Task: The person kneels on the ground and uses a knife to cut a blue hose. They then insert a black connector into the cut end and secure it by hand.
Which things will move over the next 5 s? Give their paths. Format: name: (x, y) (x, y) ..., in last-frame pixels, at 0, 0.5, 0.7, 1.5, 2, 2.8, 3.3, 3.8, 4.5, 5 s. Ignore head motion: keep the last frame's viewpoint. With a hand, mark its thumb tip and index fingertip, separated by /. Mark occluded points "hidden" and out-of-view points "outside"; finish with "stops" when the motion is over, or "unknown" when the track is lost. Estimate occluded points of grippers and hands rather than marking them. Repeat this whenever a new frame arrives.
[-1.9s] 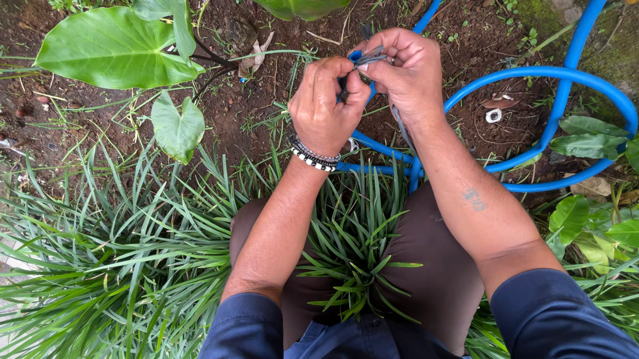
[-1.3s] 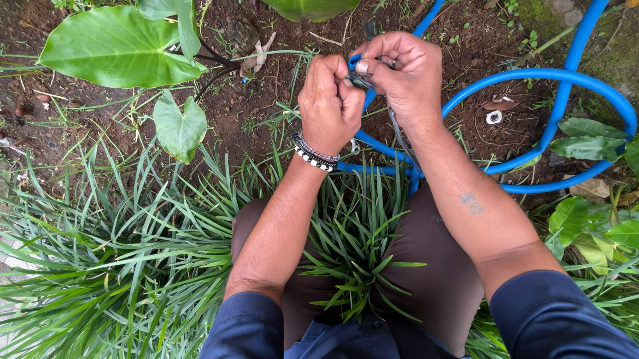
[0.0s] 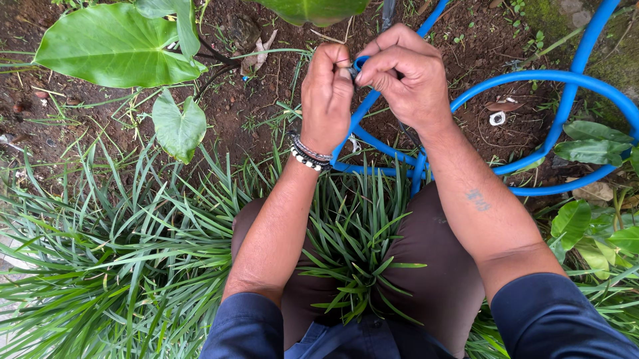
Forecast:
blue garden hose: (360, 64) (363, 59) (366, 49) (371, 56) (362, 55) (374, 55) (363, 57) (371, 58) (375, 73) (374, 73)
dark gray rubber strip: (391, 72) (386, 64) (385, 57) (382, 62) (417, 50) (399, 37) (388, 29) (397, 32) (409, 46) (399, 36)
left hand: (344, 71)/(344, 63) (347, 68)/(345, 63) (343, 67)/(349, 71) (377, 77)/(369, 30) (363, 69)/(362, 32) (374, 74)/(365, 41) (368, 70)/(359, 41) (372, 67)/(379, 58) (372, 79)/(376, 66) (365, 78)/(375, 47)
right hand: (355, 76)/(363, 71) (360, 72)/(370, 53) (363, 64)/(370, 34) (397, 34)/(390, 32) (400, 38)/(399, 32) (399, 31)/(399, 30) (382, 47)/(387, 33) (408, 33)/(404, 39) (414, 57)/(407, 31) (402, 45)/(407, 20)

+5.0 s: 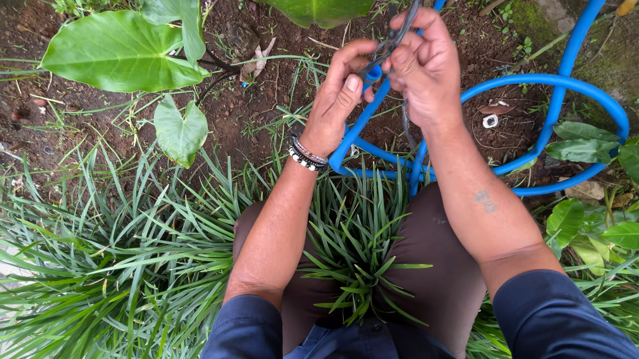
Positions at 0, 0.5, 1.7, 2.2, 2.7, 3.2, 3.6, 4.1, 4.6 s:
blue garden hose: (372, 76) (356, 71) (352, 56) (366, 63) (372, 69) (356, 68) (361, 81) (369, 78) (347, 70)
dark gray rubber strip: (395, 40) (373, 60) (430, 49) (384, 46) (377, 51) (386, 57) (369, 59) (370, 56) (422, 47)
left hand: (364, 80)/(372, 50) (354, 81)/(355, 63) (347, 57)/(333, 39) (362, 64)/(357, 60) (372, 72)/(367, 69) (345, 61)/(344, 64) (350, 68)/(356, 72) (356, 62)/(368, 67) (369, 75)/(363, 42)
right hand: (398, 48)/(403, 25) (379, 62)/(401, 29) (386, 47)/(415, 28) (372, 55)/(380, 48) (379, 39)/(383, 44) (367, 65)/(377, 48) (365, 68)/(372, 60) (374, 46)/(376, 47) (437, 14)/(434, 25)

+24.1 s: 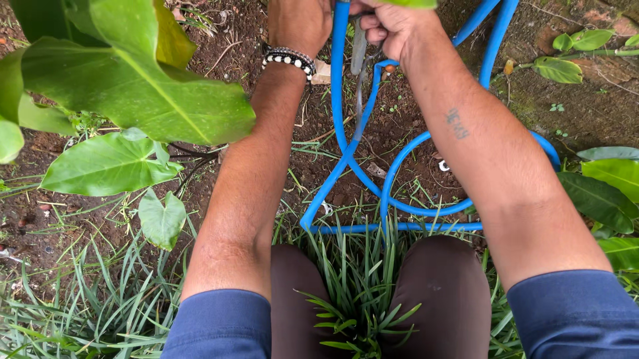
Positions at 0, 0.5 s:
right hand: outside/(354, 1) outside

